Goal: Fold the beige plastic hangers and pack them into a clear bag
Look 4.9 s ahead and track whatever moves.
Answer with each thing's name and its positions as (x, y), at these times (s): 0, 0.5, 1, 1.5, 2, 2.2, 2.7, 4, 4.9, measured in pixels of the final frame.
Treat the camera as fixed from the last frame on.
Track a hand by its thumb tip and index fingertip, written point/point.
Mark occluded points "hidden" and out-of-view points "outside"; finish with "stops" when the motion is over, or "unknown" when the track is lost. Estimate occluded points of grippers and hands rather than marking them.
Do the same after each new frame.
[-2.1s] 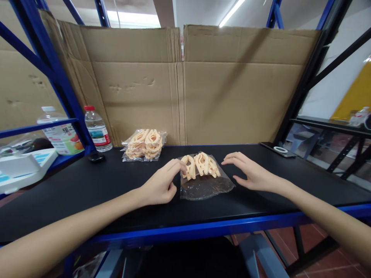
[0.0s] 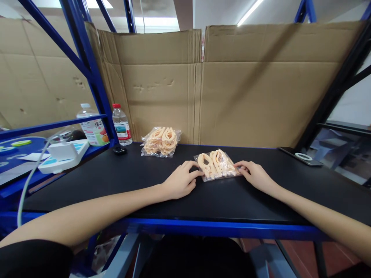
clear bag packed with beige hangers: (217, 165) (225, 160) (227, 160) (234, 165) (235, 166) (241, 168) (238, 168) (260, 148) (262, 150)
left hand: (195, 180)/(205, 175) (217, 180)/(220, 178) (213, 172)/(215, 162) (228, 174)/(232, 153) (231, 176)/(234, 164) (242, 171)/(241, 155) (235, 168)/(233, 158) (269, 151)/(259, 147) (215, 171)/(219, 157)
right hand: (241, 169)/(234, 168) (240, 155)/(233, 156) (232, 144)/(230, 138) (244, 152)/(243, 145) (244, 155)/(238, 158) (245, 158)/(239, 161) (239, 162)/(237, 161) unknown

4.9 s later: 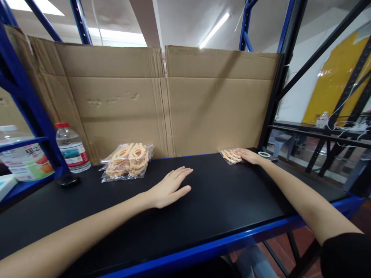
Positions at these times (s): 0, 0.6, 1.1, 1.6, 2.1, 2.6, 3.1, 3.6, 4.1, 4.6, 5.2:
clear bag packed with beige hangers: (232, 156) (239, 156) stops
clear plastic bag: (129, 154) (129, 154) (128, 156) (129, 157) (152, 164) (173, 170) (182, 181) (180, 188) (181, 187) (184, 178) (186, 163)
left hand: (189, 187)/(193, 171) (166, 181)/(171, 167) (121, 157)/(113, 146) (125, 161)/(119, 154) (145, 164)/(134, 149) (168, 181)/(164, 170) (156, 189)/(171, 184) (160, 176)/(160, 176) (162, 180)/(161, 187) (168, 167)/(166, 172) (177, 142)/(176, 147)
right hand: (236, 153)/(233, 153) (232, 144)/(229, 139) (145, 153)/(150, 154) (135, 151)/(138, 151) (159, 163)/(160, 158) (185, 167)/(184, 162) (191, 169)/(191, 165) (203, 166)/(198, 171) (202, 178)/(193, 176) (204, 171)/(195, 168) (206, 165)/(199, 167)

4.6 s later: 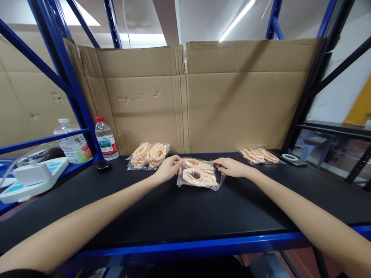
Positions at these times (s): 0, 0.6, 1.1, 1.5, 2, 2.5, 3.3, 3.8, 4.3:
clear plastic bag: (199, 173) (202, 159) (199, 151) (185, 143) (158, 132) (150, 141) (151, 145) stops
beige folding plastic hanger: hidden hidden hidden (205, 178) (205, 178) (205, 178) (203, 177) (204, 163) (204, 159)
beige folding plastic hanger: hidden hidden hidden (187, 171) (187, 171) (187, 171) (187, 169) (191, 158) (192, 154)
beige folding plastic hanger: hidden hidden hidden (185, 150) (181, 159) (181, 159) (182, 155) (177, 158) (173, 158)
left hand: (185, 161)/(183, 165) (195, 138)/(193, 142) (194, 128)/(193, 131) (187, 122)/(187, 125) (145, 118)/(145, 121) (142, 135)/(140, 133) (187, 173)/(192, 161) (195, 164)/(195, 156) (197, 160)/(192, 150)
right hand: (220, 168)/(210, 165) (222, 162)/(215, 164) (218, 159)/(215, 163) (217, 160)/(215, 164) (216, 161)/(215, 165) (216, 161)/(214, 165) (203, 185)/(202, 166) (209, 164)/(204, 156) (210, 164)/(206, 160)

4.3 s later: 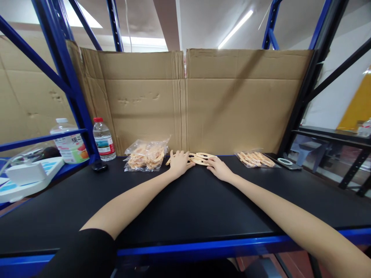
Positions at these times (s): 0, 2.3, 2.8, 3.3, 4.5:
beige folding plastic hanger: (201, 161) (195, 162) (204, 162) (206, 170) (196, 175)
right hand: (207, 167)/(204, 163) (210, 166)/(211, 165) (211, 165)/(211, 162) (213, 159)/(212, 157) (207, 175)/(209, 170)

